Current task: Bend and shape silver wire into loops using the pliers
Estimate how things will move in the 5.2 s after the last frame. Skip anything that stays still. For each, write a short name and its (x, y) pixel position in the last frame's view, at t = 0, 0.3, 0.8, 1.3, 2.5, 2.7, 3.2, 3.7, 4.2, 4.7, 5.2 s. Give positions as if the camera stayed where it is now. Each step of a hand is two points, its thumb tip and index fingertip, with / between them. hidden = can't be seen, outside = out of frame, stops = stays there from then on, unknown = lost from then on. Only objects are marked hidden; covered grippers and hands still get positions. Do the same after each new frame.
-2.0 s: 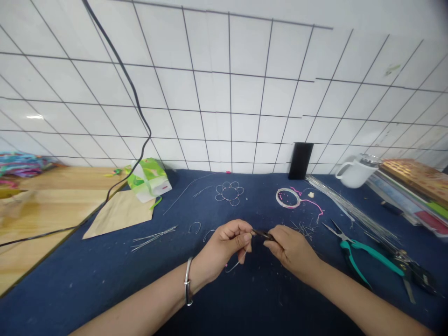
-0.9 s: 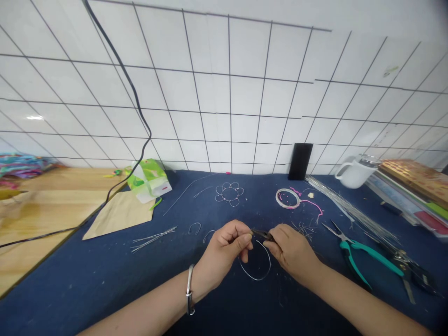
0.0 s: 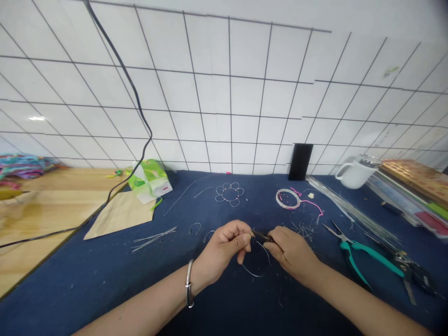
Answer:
silver wire loop: (255, 258) (255, 252) (255, 248) (251, 244) (247, 237) (248, 235) (249, 235) (250, 237) (253, 251) (258, 259) (257, 255)

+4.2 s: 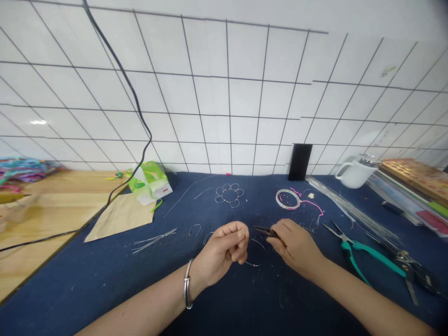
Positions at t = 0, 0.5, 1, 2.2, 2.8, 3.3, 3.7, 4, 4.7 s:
silver wire loop: (253, 252) (257, 260) (257, 256) (246, 262) (253, 257) stops
yellow-handled pliers: (270, 233) (267, 237) (266, 238) (262, 242) (264, 239) stops
right hand: (270, 238)/(275, 240) (266, 242)/(273, 243) (266, 244)/(273, 245) (263, 247)/(267, 250) (264, 245)/(269, 246) (264, 245)/(268, 246) (263, 247)/(268, 249) (263, 247)/(268, 251) (264, 244)/(268, 246)

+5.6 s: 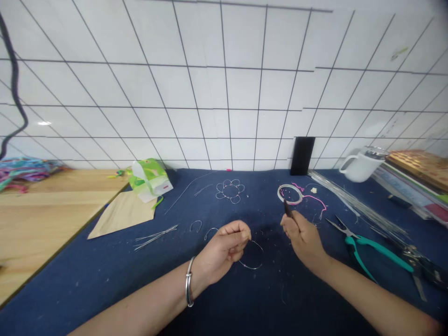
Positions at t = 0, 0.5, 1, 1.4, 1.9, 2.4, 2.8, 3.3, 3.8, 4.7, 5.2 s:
silver wire loop: (251, 255) (224, 218) (206, 226) (206, 232) (219, 237) (232, 237) (231, 237) (233, 237) (235, 241) (214, 239) (213, 239)
yellow-handled pliers: (288, 212) (263, 233) (249, 237) (258, 239) stops
left hand: (248, 234)/(245, 240) (213, 203)/(211, 208) (208, 208)/(208, 212) (215, 214)/(215, 219) (227, 216)/(228, 220) (236, 219)/(236, 227) (237, 221)/(234, 229) (237, 220)/(236, 228) (238, 221)/(236, 228) (225, 224)/(224, 226) (223, 224)/(221, 226)
right hand: (283, 222)/(280, 227) (264, 240)/(269, 236) (255, 242)/(251, 240) (233, 247)/(235, 250) (241, 236)/(240, 241) (242, 215)/(241, 222) (241, 216)/(242, 221) (241, 217)/(241, 221) (242, 217)/(242, 221) (243, 223)/(241, 225) (235, 229)/(237, 234)

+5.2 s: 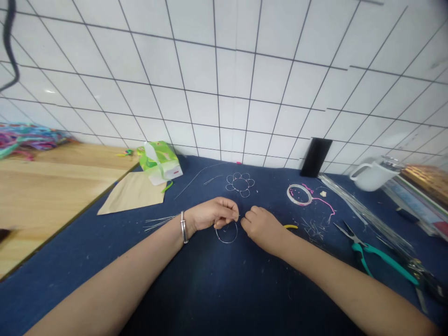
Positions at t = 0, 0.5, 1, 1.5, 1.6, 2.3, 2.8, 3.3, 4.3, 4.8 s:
silver wire loop: (227, 231) (228, 229) (228, 228) (217, 214) (211, 213) (200, 202) (224, 221) (236, 236) (244, 253) (245, 260)
left hand: (238, 218)/(236, 219) (238, 215)/(237, 217) (239, 214)/(238, 217) (225, 200)/(224, 203) (219, 196)/(219, 200) (209, 183)/(206, 188) (235, 206)/(235, 209) (246, 224)/(248, 227) (249, 232)/(247, 242) (248, 230)/(246, 238)
right hand: (247, 224)/(247, 229) (245, 220)/(248, 223) (245, 220)/(246, 220) (247, 218)/(245, 219) (246, 214)/(244, 214) (220, 210)/(218, 215) (251, 202)/(246, 207) (257, 224)/(257, 226) (266, 214)/(253, 210) (264, 215)/(251, 211)

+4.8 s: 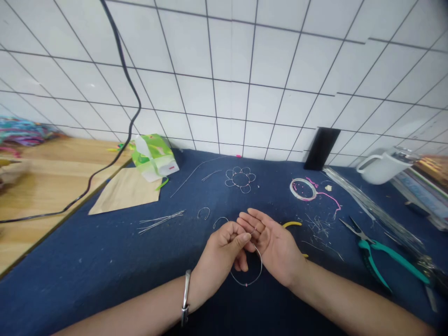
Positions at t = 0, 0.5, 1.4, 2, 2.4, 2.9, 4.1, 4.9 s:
silver wire loop: (246, 265) (249, 263) (251, 268) (251, 268) (251, 268) (252, 268) (254, 276) (243, 277)
left hand: (249, 232)/(247, 240) (252, 237)/(250, 246) (252, 246)/(252, 251) (253, 248)/(251, 252) (254, 247)/(254, 249) (255, 247)/(254, 249) (253, 243)/(252, 252) (252, 236)/(254, 249)
right hand: (266, 215)/(252, 211) (261, 226)/(254, 212) (271, 216)/(253, 214) (272, 217)/(255, 216) (272, 218)/(254, 218) (272, 219)/(252, 219) (284, 226)/(254, 212) (259, 236)/(258, 247)

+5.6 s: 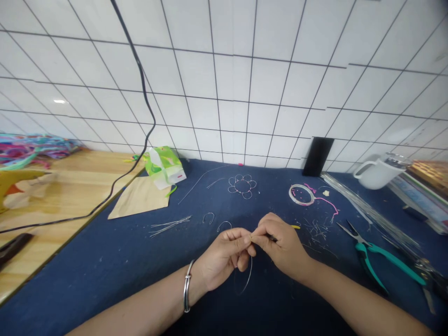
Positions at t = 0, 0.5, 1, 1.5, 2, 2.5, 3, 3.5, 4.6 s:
silver wire loop: (244, 271) (240, 259) (237, 252) (235, 256) (235, 258) (234, 263) (239, 262) (235, 254) (242, 256)
left hand: (251, 237)/(251, 246) (251, 236)/(251, 243) (250, 236)/(249, 242) (248, 233)/(250, 241) (249, 236)/(249, 240) (243, 247)/(243, 244) (248, 233)/(250, 240) (249, 235)/(251, 239) (248, 232)/(247, 238)
right hand: (255, 234)/(254, 244) (255, 236)/(255, 242) (255, 230)/(255, 238) (257, 230)/(254, 236) (258, 235)/(254, 241) (258, 241)/(253, 247) (259, 235)/(255, 241) (258, 236)/(255, 241) (256, 228)/(256, 234)

